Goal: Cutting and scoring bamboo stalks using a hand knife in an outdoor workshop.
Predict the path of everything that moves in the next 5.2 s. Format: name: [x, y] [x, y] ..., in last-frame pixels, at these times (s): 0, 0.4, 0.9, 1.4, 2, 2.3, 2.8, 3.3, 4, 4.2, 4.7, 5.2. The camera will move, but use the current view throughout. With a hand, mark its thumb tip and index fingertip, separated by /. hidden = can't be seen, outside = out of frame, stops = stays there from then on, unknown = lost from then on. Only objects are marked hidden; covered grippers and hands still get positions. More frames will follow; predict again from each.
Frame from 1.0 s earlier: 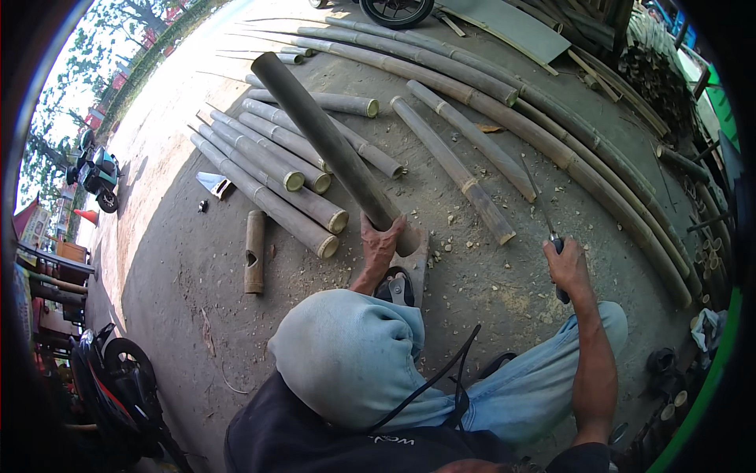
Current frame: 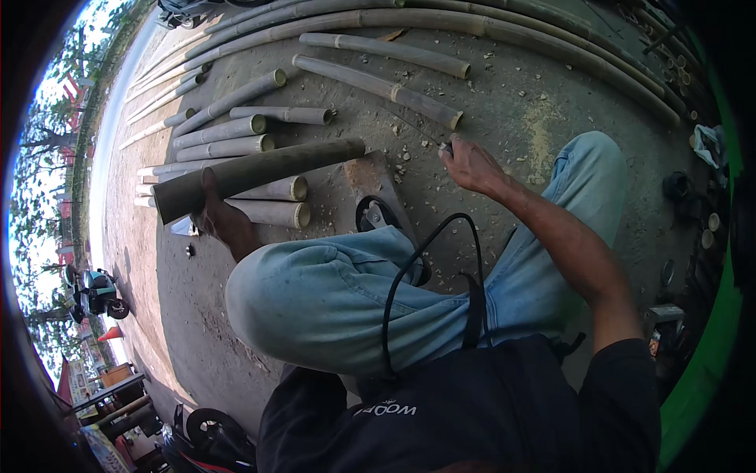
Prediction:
short dark bamboo tube: [262, 169] [261, 199] [270, 193] [271, 197] [269, 199] [269, 199] [278, 205] [275, 211] [272, 208] [269, 212] [266, 213] [266, 219]
long knife with black handle: [419, 130] [339, 180] [382, 158] [365, 164] [372, 162] [372, 159] [373, 167] [354, 185] [381, 157] [363, 176] [390, 160] [378, 164]
left hand: [198, 174]/[187, 185] [177, 228]/[178, 238] [185, 230]/[181, 231] [189, 241]/[184, 231] [197, 255]/[184, 233] [204, 260]/[182, 232] [197, 236]/[201, 238] [198, 244]/[201, 235] [219, 248]/[201, 230] [219, 254]/[198, 233] [224, 254]/[205, 225] [222, 239]/[213, 229]
right hand: [441, 152]/[454, 153] [380, 197]/[391, 191] [396, 184]/[403, 179] [389, 190]/[397, 185] [395, 184]/[402, 178] [396, 181]/[404, 177] [400, 188]/[407, 183] [392, 196]/[401, 189] [404, 180]/[413, 177] [397, 189]/[406, 184] [410, 177]/[420, 173] [398, 189]/[406, 181]

